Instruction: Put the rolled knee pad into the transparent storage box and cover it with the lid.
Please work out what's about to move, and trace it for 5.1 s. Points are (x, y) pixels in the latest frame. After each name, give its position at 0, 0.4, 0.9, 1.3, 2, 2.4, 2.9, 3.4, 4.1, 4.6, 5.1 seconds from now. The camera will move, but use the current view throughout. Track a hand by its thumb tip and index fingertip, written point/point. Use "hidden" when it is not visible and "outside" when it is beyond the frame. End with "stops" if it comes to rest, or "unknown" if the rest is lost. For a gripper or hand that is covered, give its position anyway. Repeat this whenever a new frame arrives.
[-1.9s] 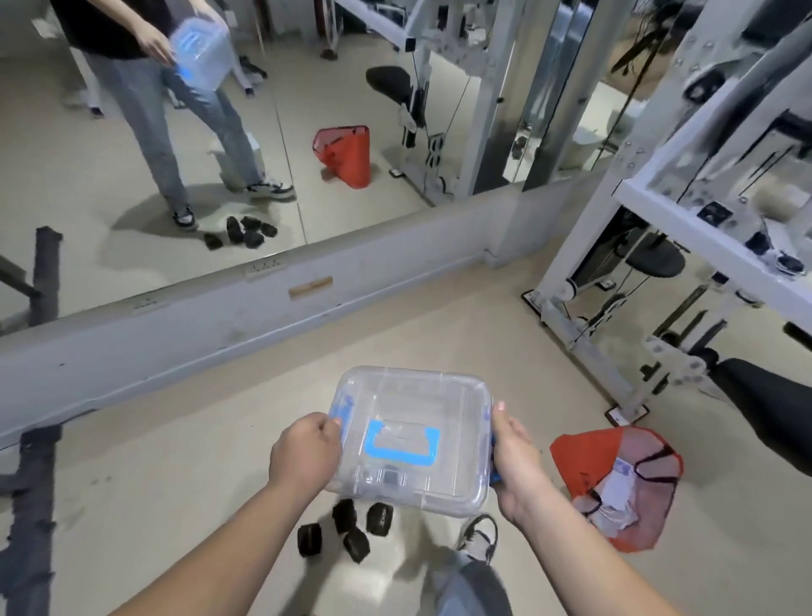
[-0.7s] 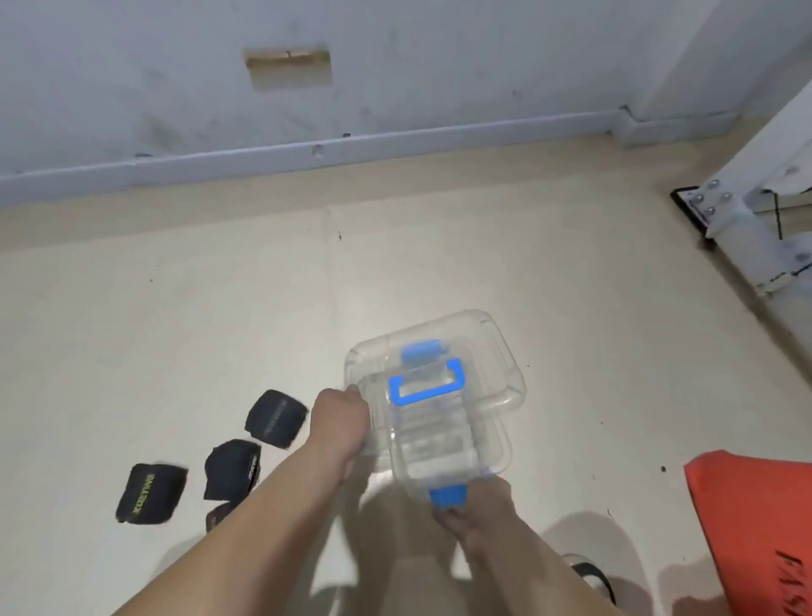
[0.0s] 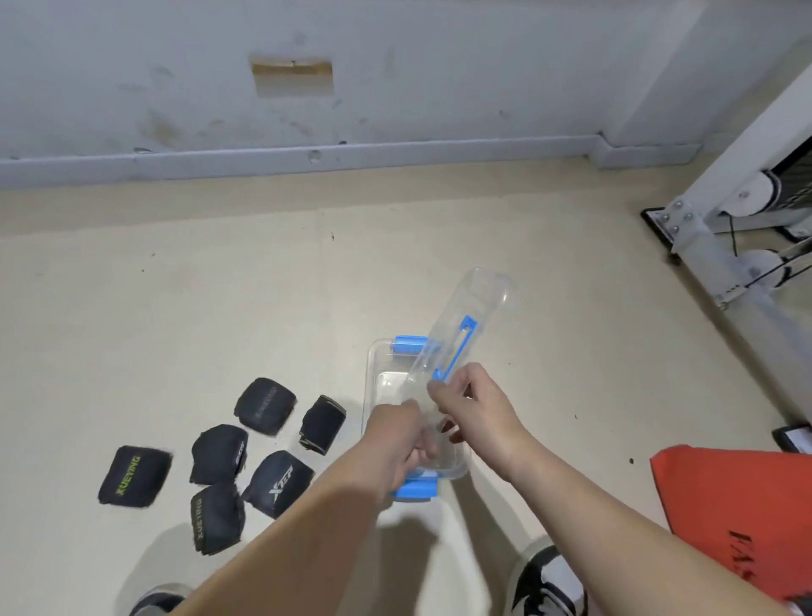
transparent storage box with blue latches: (412, 409) (412, 409) (412, 409) (412, 409) (412, 409) (412, 409) (412, 409) (412, 409) (428, 397) (415, 427) (408, 431)
transparent lid with blue handle: (457, 345) (522, 300) (507, 419) (512, 414) stops
rolled black knee pad with pale edging: (322, 424) (322, 424) (322, 424) (322, 424) (317, 417) (351, 344) (430, 387) (428, 391) stops
rolled black knee pad with large white XTEP logo: (278, 483) (278, 483) (278, 483) (278, 483) (295, 473) (313, 442) (396, 374) (408, 383) (427, 393) (410, 410) (402, 385)
left hand: (412, 422)/(429, 429) (438, 405)/(433, 412) (350, 430)/(357, 429) (336, 454)/(342, 462) (305, 484)/(275, 457) (326, 441)/(313, 443) (411, 378)/(387, 370) (419, 389)/(397, 376) (420, 410)/(409, 378) (424, 416)/(394, 393) (413, 394)/(395, 382)
right hand: (431, 390)/(453, 397) (503, 344)/(510, 356) (485, 430)/(493, 415) (330, 403)/(322, 398) (302, 420)/(331, 409) (334, 353)/(355, 320) (413, 396)/(430, 388) (422, 385)/(421, 372) (423, 380)/(428, 318) (433, 404)/(434, 339) (433, 416)/(437, 356)

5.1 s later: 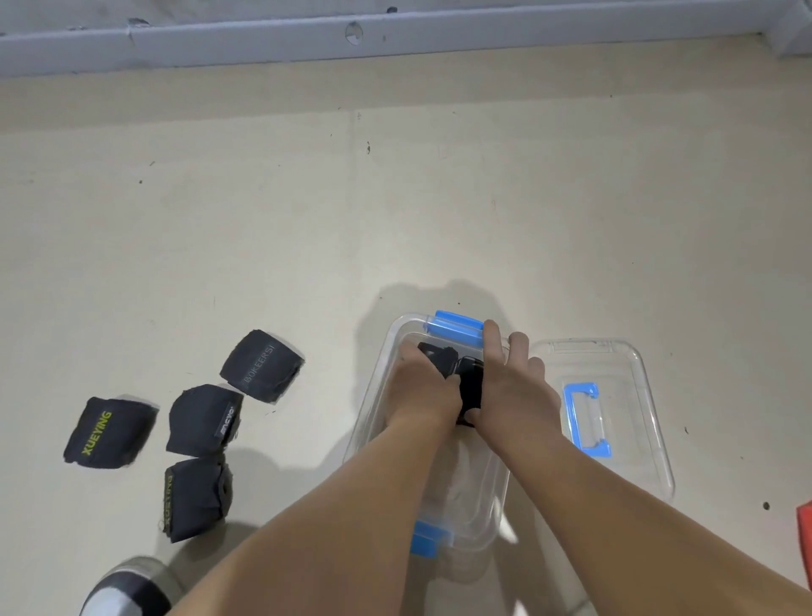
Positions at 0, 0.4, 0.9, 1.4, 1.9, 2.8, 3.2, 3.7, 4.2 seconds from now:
rolled black knee pad with large white XTEP logo: (438, 362) (438, 359) (421, 361) (421, 368) (421, 375) stops
rolled black knee pad with grey lettering: (261, 366) (261, 366) (261, 366) (261, 366) (252, 368) (340, 370) (400, 421) (457, 470) (452, 471)
rolled black knee pad with yellow lettering: (197, 497) (197, 497) (197, 497) (197, 497) (201, 476) (260, 433) (408, 426) (410, 438) (412, 447)
left hand: (451, 377)/(428, 357) (431, 366)/(420, 360) (419, 402)/(403, 365) (299, 382)/(313, 390) (217, 485)/(183, 479) (254, 418)/(264, 440) (413, 456)/(379, 431) (425, 472)/(423, 433) (397, 483)/(407, 464)
right hand: (477, 409)/(492, 327) (456, 449)/(455, 367) (415, 442)/(415, 360) (367, 371)/(357, 357) (220, 343)/(285, 344) (298, 361)/(347, 337) (426, 461)/(452, 424) (440, 493)/(460, 444) (439, 483)/(440, 434)

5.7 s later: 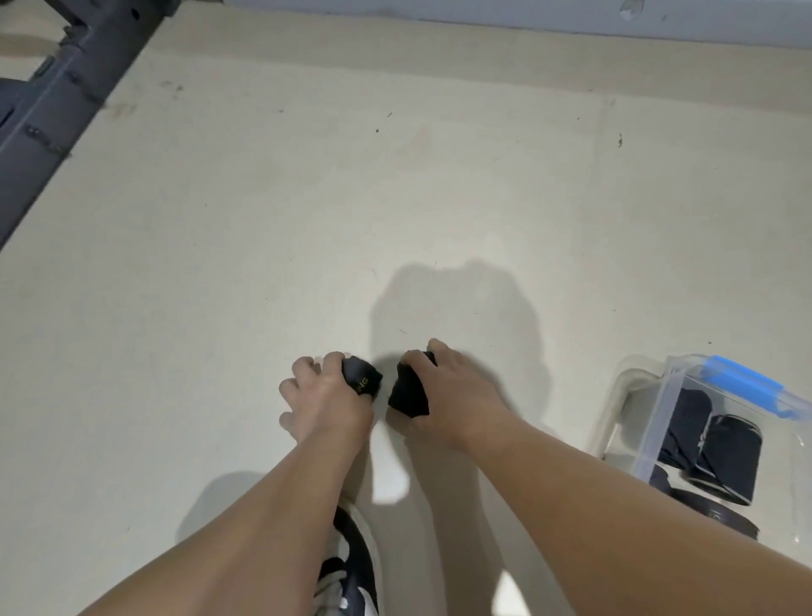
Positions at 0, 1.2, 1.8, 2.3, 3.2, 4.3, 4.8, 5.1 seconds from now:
transparent storage box with blue latches: (704, 464) (704, 464) (704, 464) (704, 464) (704, 464) (705, 501) (643, 478) (642, 480)
transparent lid with blue handle: outside outside outside outside outside (698, 482) (637, 462) (634, 468)
rolled black knee pad with white side logo: (412, 386) (740, 474) (698, 482) hidden hidden hidden hidden hidden
rolled black knee pad with yellow XUEYING logo: (358, 378) (769, 498) (725, 501) (730, 494) hidden hidden hidden hidden
left hand: (356, 395)/(346, 367) (755, 505)/(716, 458) (697, 470)/(681, 459) outside outside (655, 523)/(621, 532) (572, 422)/(543, 418) (579, 449)/(559, 497)
right hand: (397, 414)/(405, 361) (759, 537)/(780, 450) (721, 519)/(731, 467) outside outside (795, 534)/outside (786, 453)/(805, 447) (774, 458)/(777, 417)

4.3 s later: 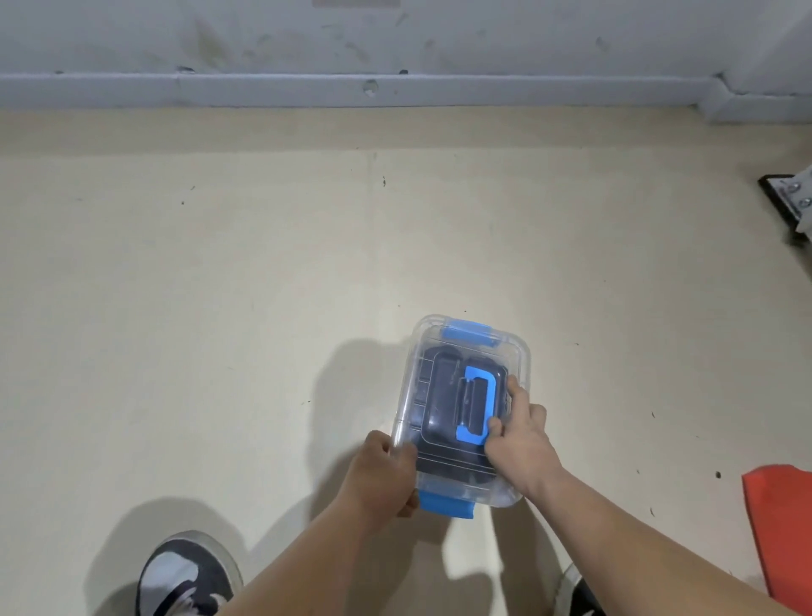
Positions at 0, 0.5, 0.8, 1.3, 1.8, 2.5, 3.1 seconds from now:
transparent storage box with blue latches: (459, 419) (420, 418) (421, 421) (423, 433) (427, 433) (422, 434) (607, 383)
transparent lid with blue handle: (462, 409) (422, 411) (422, 416) (424, 428) (427, 428) (422, 429) (616, 375)
left hand: (412, 443)/(395, 459) (346, 392)/(335, 398) (352, 410)/(355, 453) (371, 434)/(344, 431) (373, 441)/(359, 445) (361, 435)/(343, 438) (535, 413)/(530, 386)
right hand: (495, 417)/(507, 376) (475, 367)/(490, 360) (476, 373)/(482, 347) (492, 417)/(491, 401) (491, 370)/(502, 370) (475, 380)/(487, 404) (637, 422)/(616, 423)

